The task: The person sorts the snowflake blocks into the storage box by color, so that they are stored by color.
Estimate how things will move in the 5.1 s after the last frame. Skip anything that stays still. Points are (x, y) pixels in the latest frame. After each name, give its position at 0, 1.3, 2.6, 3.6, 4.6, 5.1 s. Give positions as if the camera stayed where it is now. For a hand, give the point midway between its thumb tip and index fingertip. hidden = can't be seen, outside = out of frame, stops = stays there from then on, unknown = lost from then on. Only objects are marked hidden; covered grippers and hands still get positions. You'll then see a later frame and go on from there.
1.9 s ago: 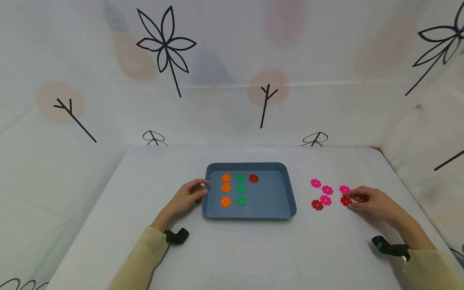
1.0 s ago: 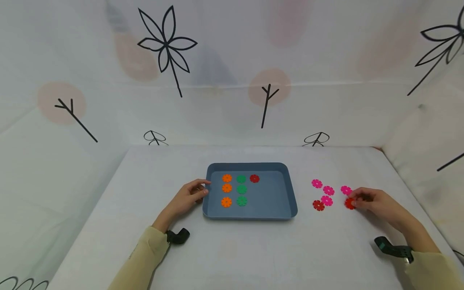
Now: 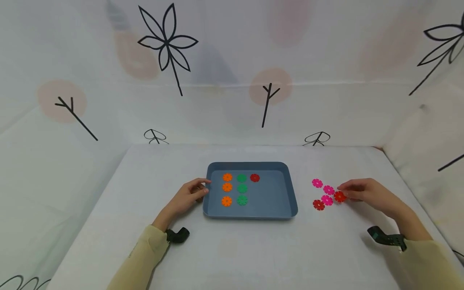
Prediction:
red snowflake block: (339, 197) (293, 172) (265, 179) (258, 182) stops
right hand: (348, 193) (302, 170) (273, 176) (268, 180) stops

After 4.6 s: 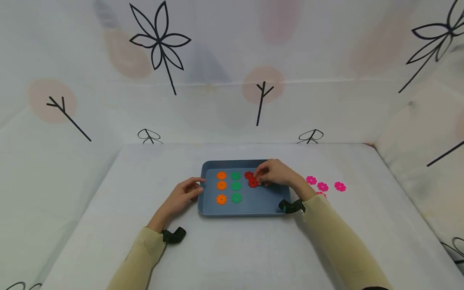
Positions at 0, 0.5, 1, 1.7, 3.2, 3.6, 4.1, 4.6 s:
right hand: (263, 180) (262, 180) (262, 181) (261, 173) (324, 200) (320, 204) (323, 203) (328, 199)

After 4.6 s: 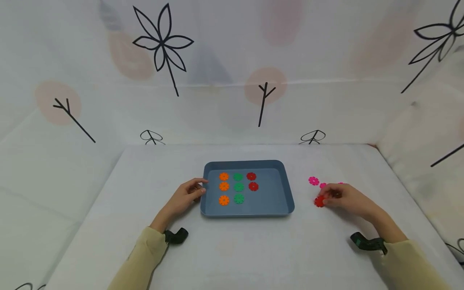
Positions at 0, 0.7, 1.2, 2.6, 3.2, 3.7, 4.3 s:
red snowflake block: (320, 201) (308, 185) (290, 175) (259, 186) (258, 193) (257, 194) (257, 197)
right hand: (329, 200) (317, 182) (300, 174) (268, 184) (266, 190) stops

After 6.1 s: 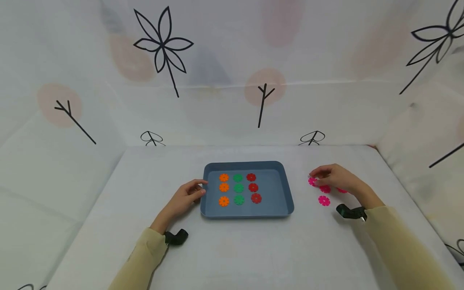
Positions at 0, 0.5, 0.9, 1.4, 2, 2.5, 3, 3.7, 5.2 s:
pink snowflake block: (313, 181) (312, 181) (314, 181) (315, 180) (314, 177) (304, 170) (294, 166) (274, 163) (263, 171)
right hand: (319, 180) (319, 181) (318, 180) (320, 180) (321, 172) (313, 168) (304, 165) (284, 162) (271, 169)

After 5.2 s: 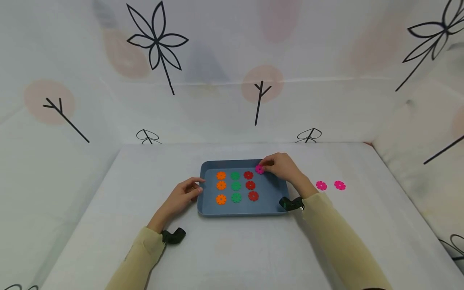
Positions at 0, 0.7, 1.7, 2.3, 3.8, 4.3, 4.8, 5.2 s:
right hand: (268, 167) (268, 168) (294, 160) (338, 174) (345, 185) (347, 185) (350, 177) (344, 172)

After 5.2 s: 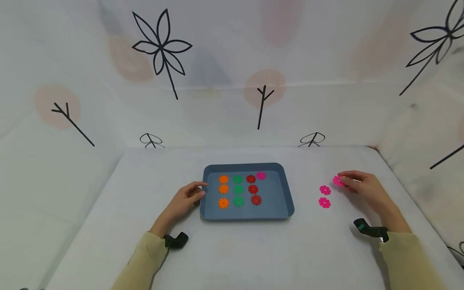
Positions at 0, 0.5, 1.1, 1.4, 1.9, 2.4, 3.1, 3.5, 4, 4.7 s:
pink snowflake block: (339, 181) (313, 179) (287, 172) (275, 170) (265, 173) (264, 178) (263, 182) stops
right hand: (348, 176) (322, 177) (295, 170) (283, 169) (272, 170) (271, 174) (269, 178) (270, 178) (269, 176) (301, 169)

